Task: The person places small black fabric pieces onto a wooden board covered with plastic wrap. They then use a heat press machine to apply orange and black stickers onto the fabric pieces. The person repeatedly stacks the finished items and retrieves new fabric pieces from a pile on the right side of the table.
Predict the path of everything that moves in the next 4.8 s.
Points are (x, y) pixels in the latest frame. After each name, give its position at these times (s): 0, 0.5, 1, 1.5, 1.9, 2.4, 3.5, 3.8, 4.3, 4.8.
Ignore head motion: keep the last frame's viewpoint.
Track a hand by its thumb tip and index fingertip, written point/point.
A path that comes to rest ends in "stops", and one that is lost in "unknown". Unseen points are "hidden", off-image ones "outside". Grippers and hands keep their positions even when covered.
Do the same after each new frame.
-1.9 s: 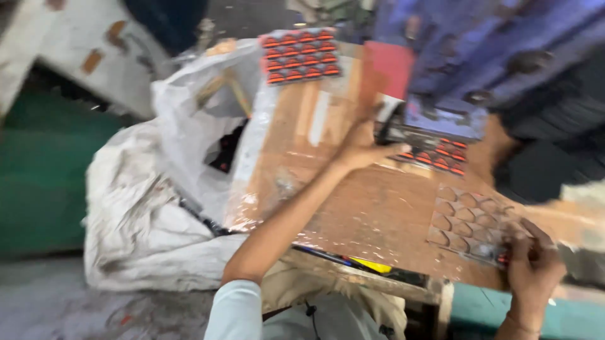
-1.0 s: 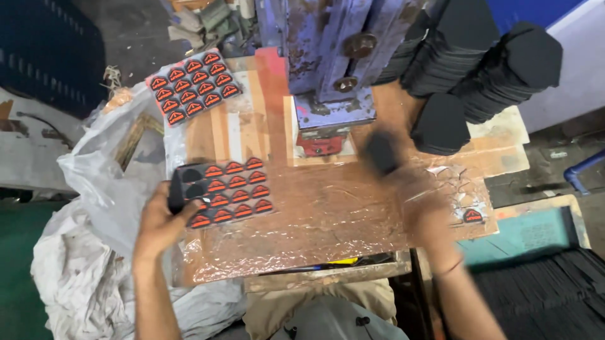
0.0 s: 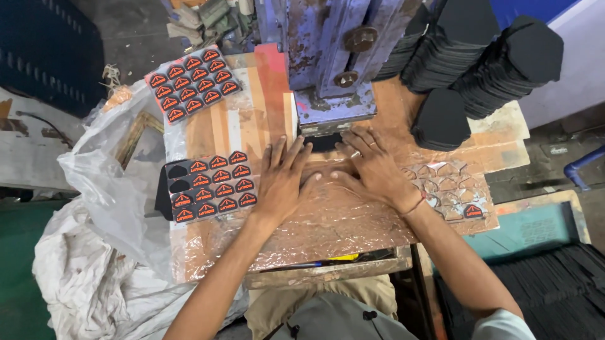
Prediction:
orange and black sticker sheet: (212, 187) (212, 187) (212, 187) (212, 187) (212, 187) (212, 187) (212, 187) (212, 187) (212, 187) (229, 224)
nearly empty clear sticker sheet: (447, 192) (451, 199) (238, 199) (290, 121) (283, 123) stops
black fabric piece: (170, 191) (170, 191) (170, 191) (170, 191) (170, 191) (170, 191) (170, 191) (170, 191) (170, 191) (199, 226)
left hand: (319, 177)/(308, 145) (317, 175)/(309, 146) (315, 179)/(311, 160) (315, 177)/(309, 146) (318, 175)/(306, 143) (318, 177)/(305, 142) (320, 170)/(306, 142) (320, 170)/(307, 143) (305, 181)/(296, 153) (213, 237)/(194, 219)
right hand: (333, 176)/(338, 144) (486, 217)/(500, 211) (303, 164)/(290, 146) (337, 134)/(339, 128) (334, 144)/(345, 141) (333, 168)/(336, 143) (334, 172)/(337, 141) (335, 171)/(338, 141) (350, 187)/(351, 161) (331, 231)/(345, 185)

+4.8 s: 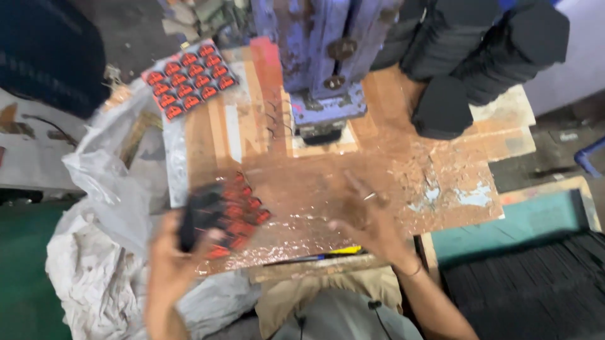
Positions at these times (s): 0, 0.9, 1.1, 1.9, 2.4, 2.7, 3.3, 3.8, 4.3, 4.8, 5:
orange and black sticker sheet: (230, 217) (394, 187) (422, 172) (444, 177) (444, 177) (444, 177) (444, 177) (483, 191) (352, 142) (364, 104) (362, 104)
nearly empty clear sticker sheet: (281, 118) (281, 118) (281, 118) (279, 112) (217, 170) (189, 172) stops
black fabric piece: (200, 219) (278, 183) (197, 181) hidden hidden hidden hidden hidden hidden hidden hidden
black fabric piece: (322, 137) (322, 137) (322, 137) (324, 137) (241, 168) (207, 169) stops
black fabric piece: (443, 105) (443, 105) (443, 105) (443, 105) (383, 140) (322, 144) (323, 133) (319, 137) stops
left hand: (215, 230)/(197, 213) (287, 200)/(251, 152) (205, 190)/(173, 162) (292, 144)/(300, 132) (224, 214)/(229, 180) (280, 186)/(263, 152) (315, 163)/(310, 135) (314, 165)/(311, 139) (308, 165)/(306, 138) stops
right hand: (331, 222)/(344, 175) (421, 190)/(424, 184) (450, 182)/(456, 170) (448, 140)/(458, 109) (413, 188)/(408, 168) (328, 198)/(335, 154) (335, 171)/(338, 136) (495, 200)/(501, 200) (377, 151)/(375, 130) (370, 107)/(371, 93) (369, 107)/(371, 94)

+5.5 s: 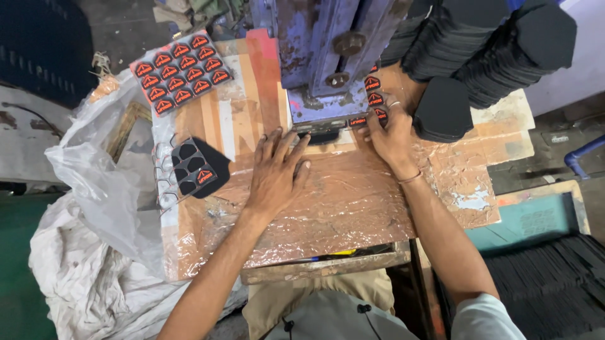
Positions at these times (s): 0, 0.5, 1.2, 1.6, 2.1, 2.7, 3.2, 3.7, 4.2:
orange and black sticker sheet: (364, 106) (361, 119) (361, 119) (361, 119) (361, 119) (361, 119) (361, 119) (342, 125) (222, 178)
nearly empty clear sticker sheet: (182, 171) (193, 182) (307, 243) hidden hidden hidden hidden hidden hidden
orange and black sticker sheet: (181, 73) (181, 73) (181, 73) (181, 73) (166, 83) (395, 193) (443, 187) stops
black fabric piece: (201, 167) (207, 181) (283, 197) (256, 187) hidden hidden hidden hidden hidden
black fabric piece: (320, 137) (320, 137) (320, 137) (320, 137) (320, 137) (320, 137) (320, 131) (310, 135) (176, 200)
black fabric piece: (442, 107) (442, 107) (442, 107) (442, 107) (442, 107) (442, 107) (438, 108) (437, 109) (321, 154)
left hand: (307, 162)/(304, 135) (203, 168)/(189, 150) (284, 175)/(286, 170) (296, 211)/(296, 194) (192, 111)/(175, 85) (295, 169)/(283, 146) (316, 144)/(306, 108) (314, 137)/(310, 125) (240, 181)/(203, 151)
right hand: (371, 110)/(373, 94) (383, 175)/(385, 165) (347, 290)/(349, 283) outside (333, 226)/(333, 216) (434, 203)/(435, 185) (440, 144)/(447, 120) (439, 143)/(442, 125) (325, 208)/(335, 163)

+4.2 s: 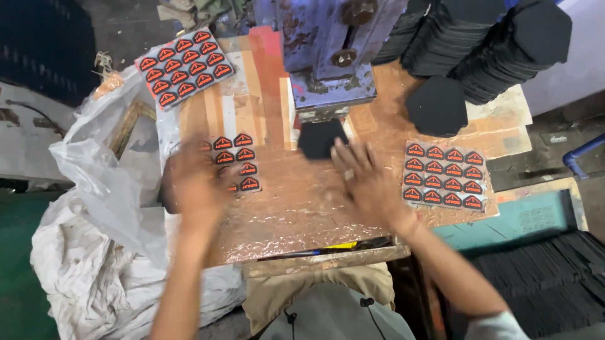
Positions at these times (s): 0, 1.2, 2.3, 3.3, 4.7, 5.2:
orange and black sticker sheet: (222, 165) (211, 166) (211, 166) (287, 194) (420, 172) (447, 165)
orange and black sticker sheet: (444, 177) (429, 176) (350, 131) (348, 130) (348, 130) (343, 137)
black fabric piece: (176, 187) (179, 188) (179, 188) (248, 211) hidden hidden
black fabric piece: (321, 139) (313, 122) (313, 122) (313, 122) (313, 122) (301, 121)
left hand: (241, 169)/(203, 138) (311, 159)/(304, 131) (316, 166)/(308, 130) (263, 220)/(248, 198) (275, 133)/(243, 94) (315, 127)/(300, 88)
right hand: (326, 195)/(335, 150) (461, 185)/(472, 170) (373, 135)/(377, 132) (307, 217)/(297, 175) (450, 174)/(457, 170) (435, 138)/(450, 107)

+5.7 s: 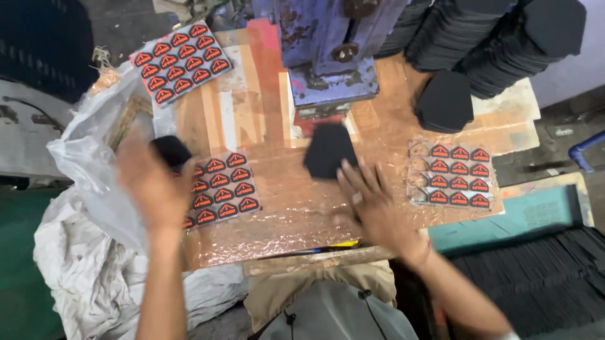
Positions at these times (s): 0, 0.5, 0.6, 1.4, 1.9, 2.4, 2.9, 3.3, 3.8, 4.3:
orange and black sticker sheet: (451, 176) (451, 176) (451, 176) (442, 187) (324, 138) (328, 139) stops
orange and black sticker sheet: (216, 192) (200, 194) (200, 194) (200, 194) (200, 194) (200, 194) (200, 194) (195, 196) (326, 202) (356, 255)
black fabric piece: (171, 154) (161, 165) (161, 165) (161, 165) (161, 165) (161, 165) (161, 165) (148, 168) (283, 169) (297, 169)
black fabric piece: (330, 151) (316, 126) stops
left hand: (194, 161)/(140, 127) (310, 160)/(299, 127) (312, 160)/(300, 127) (307, 164)/(296, 132) (289, 165)/(294, 136) (292, 161)/(299, 133) (295, 165)/(300, 135) (160, 185)/(142, 181) (286, 181)/(284, 182) (298, 165)/(295, 157)
right hand: (333, 219)/(341, 175) (332, 162)/(333, 123) (332, 162)/(331, 124) (484, 190)/(487, 181) (357, 131)/(364, 109) (360, 134)/(368, 111) (361, 134)/(367, 110) (383, 173)/(386, 162) (331, 182)/(331, 175) (377, 221)/(375, 219)

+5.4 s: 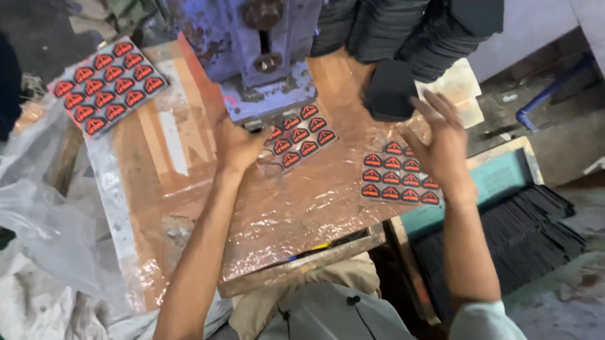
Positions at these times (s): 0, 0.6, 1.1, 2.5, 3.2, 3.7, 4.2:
orange and black sticker sheet: (294, 138) (176, 222) (160, 205) stops
orange and black sticker sheet: (402, 176) (402, 176) (402, 176) (330, 158) (316, 157) (318, 160) (338, 161)
black fabric piece: (265, 127) (133, 189) (124, 176) stops
black fabric piece: (390, 89) (291, 175) (276, 128) (261, 119) stops
left hand: (271, 127)/(260, 105) (151, 205)/(116, 184) (274, 165)/(257, 132) (260, 158)/(242, 128) (257, 152)/(241, 119) (258, 156)/(243, 125) (282, 157)/(271, 127)
right hand: (406, 127)/(422, 97) (304, 242)/(308, 195) (291, 169)/(287, 125) (356, 154)/(358, 137) (336, 148)/(342, 146) (341, 165)/(348, 162) (295, 257)/(307, 239)

